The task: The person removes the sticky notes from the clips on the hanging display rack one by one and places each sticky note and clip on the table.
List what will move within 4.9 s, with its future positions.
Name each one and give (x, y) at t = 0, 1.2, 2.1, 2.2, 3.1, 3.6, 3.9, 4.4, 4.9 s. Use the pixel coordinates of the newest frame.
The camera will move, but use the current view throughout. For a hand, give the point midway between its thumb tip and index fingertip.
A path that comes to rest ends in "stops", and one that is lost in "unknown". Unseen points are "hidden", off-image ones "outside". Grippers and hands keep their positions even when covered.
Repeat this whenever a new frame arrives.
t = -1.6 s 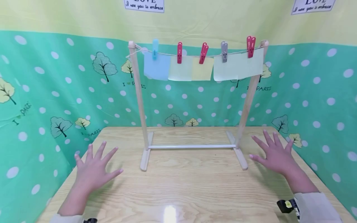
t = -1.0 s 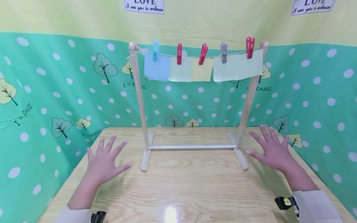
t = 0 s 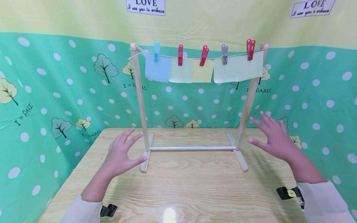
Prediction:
left hand: (141, 147) (170, 139) (179, 130) (181, 129) (203, 115) (211, 107) (216, 100) (223, 91) (231, 78)
right hand: (250, 130) (258, 113) (259, 102) (259, 101) (263, 94) (265, 91) (266, 86) (264, 82) (263, 79)

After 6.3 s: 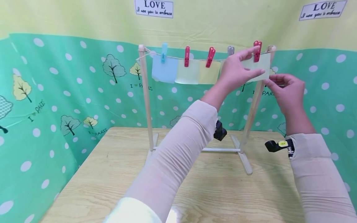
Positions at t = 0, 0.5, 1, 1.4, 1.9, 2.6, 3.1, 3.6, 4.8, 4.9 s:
red plastic clip: (257, 51) (257, 51) (257, 51) (258, 53) (255, 55) (253, 55) (249, 58) (246, 60) (207, 97) (204, 98)
pale green sticky note: (258, 67) (259, 70) (260, 69) (261, 69) (260, 68) (259, 70) (260, 73) (260, 77) (251, 100) (251, 101)
left hand: (262, 56) (258, 48) (256, 46) (261, 47) (258, 51) (252, 53) (246, 54) (241, 56) (202, 95) (199, 96)
right hand: (267, 77) (266, 77) (267, 78) (266, 77) (266, 76) (270, 80) (271, 83) (271, 86) (265, 109) (264, 111)

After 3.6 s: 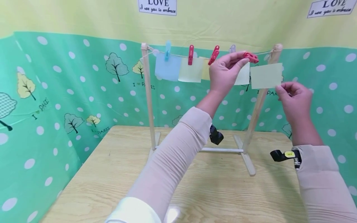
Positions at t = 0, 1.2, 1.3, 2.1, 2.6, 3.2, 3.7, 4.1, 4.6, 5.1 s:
red plastic clip: (252, 58) (211, 96) (208, 98) (175, 118) (152, 132) (129, 145) (122, 154) (124, 156) (127, 151) (133, 148)
pale green sticky note: (266, 76) (256, 100) (257, 101) (256, 119) (260, 128) (265, 138) (272, 144) (274, 150) (273, 156) (272, 156)
left hand: (247, 55) (206, 94) (203, 96) (168, 117) (144, 131) (121, 144) (115, 153) (118, 155) (120, 152) (126, 149)
right hand: (277, 86) (271, 110) (270, 111) (266, 131) (270, 140) (276, 147) (282, 154) (284, 159) (283, 164) (283, 164)

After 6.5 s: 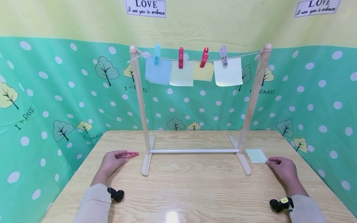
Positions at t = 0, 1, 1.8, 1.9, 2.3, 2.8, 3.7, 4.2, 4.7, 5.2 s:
left hand: (124, 156) (123, 147) (137, 133) (139, 131) (147, 126) (163, 116) (188, 97) (206, 86) (220, 73) (227, 66)
right hand: (269, 162) (268, 148) (259, 136) (258, 134) (256, 127) (251, 119) (249, 107) (244, 96) (242, 86) (235, 84)

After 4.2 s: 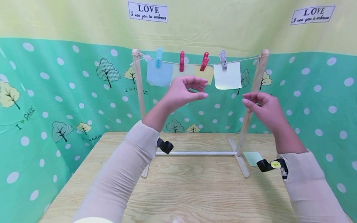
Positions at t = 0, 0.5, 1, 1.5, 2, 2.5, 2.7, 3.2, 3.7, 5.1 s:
left hand: (206, 89) (220, 76) (226, 70) (226, 56) (222, 58) (226, 70) (223, 68) (227, 72) (222, 75) (225, 59)
right hand: (243, 99) (241, 89) (234, 88) (232, 85) stops

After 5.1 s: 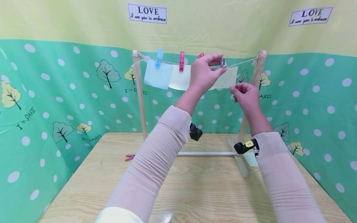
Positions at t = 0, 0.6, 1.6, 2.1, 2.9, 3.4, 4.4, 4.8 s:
gray plastic clip: (223, 63) (222, 65) (219, 68) (212, 78) (195, 97) (181, 109) (151, 134) (139, 142)
pale green sticky note: (226, 78) (225, 81) (227, 87) (227, 91) (226, 108) (229, 117) (245, 132) (252, 135)
left hand: (224, 60) (223, 64) (216, 64) (208, 75) (192, 96) (177, 108) (146, 134) (133, 142)
right hand: (229, 86) (231, 89) (233, 96) (234, 101) (235, 118) (238, 126) (253, 142) (259, 147)

